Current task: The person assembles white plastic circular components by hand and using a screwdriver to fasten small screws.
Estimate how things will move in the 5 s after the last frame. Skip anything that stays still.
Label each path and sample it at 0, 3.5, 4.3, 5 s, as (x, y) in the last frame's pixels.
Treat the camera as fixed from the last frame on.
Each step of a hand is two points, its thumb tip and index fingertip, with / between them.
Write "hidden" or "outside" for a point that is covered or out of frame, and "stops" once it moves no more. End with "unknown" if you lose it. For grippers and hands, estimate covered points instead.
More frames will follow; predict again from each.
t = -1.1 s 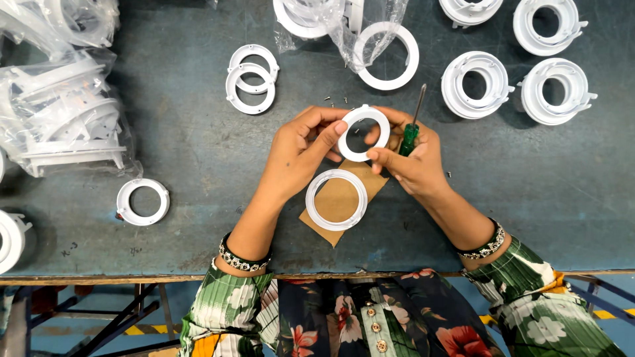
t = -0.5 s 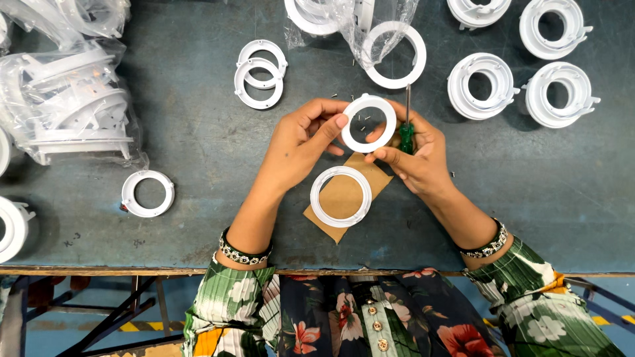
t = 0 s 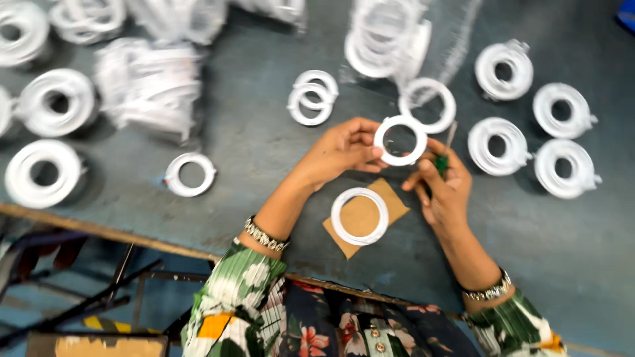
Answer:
small white plastic ring: (400, 141) hidden (359, 85) (374, 142)
green-handled screwdriver: (444, 154) (438, 149) (416, 160) (403, 146)
left hand: (379, 150)/(385, 133) outside (344, 100)/(344, 57) (341, 144)/(339, 102)
right hand: (424, 161)/(423, 141) (424, 149)/(420, 143) (409, 152)/(404, 142) (399, 143)/(388, 140)

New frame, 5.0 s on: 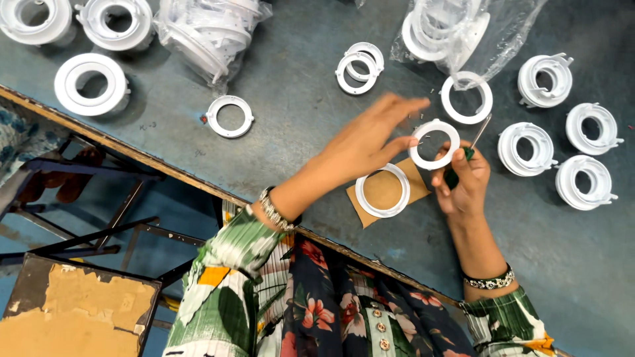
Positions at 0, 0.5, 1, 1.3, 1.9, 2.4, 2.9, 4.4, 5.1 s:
small white plastic ring: (434, 145) (457, 139) (448, 146) (446, 149) (409, 171) (394, 201) (390, 203) (385, 196) (385, 196)
green-handled screwdriver: (465, 156) (486, 157) (480, 163) (477, 165) (476, 160) (434, 195) (432, 199) (473, 184) (423, 215)
left hand: (421, 141)/(433, 96) (316, 218)/(326, 183) (372, 245)/(390, 232) (421, 253)/(431, 253) (398, 186)/(405, 175) (382, 220)/(395, 213) (371, 217)/(390, 213) (424, 151)/(426, 146) (417, 137)/(418, 135)
right hand: (462, 151)/(449, 146) (484, 150)/(471, 146) (477, 156)/(463, 152) (473, 160)/(460, 155) (461, 161)/(449, 155) (421, 197)/(416, 189) (417, 200)/(413, 193) (489, 188)/(460, 173) (413, 222)/(428, 214)

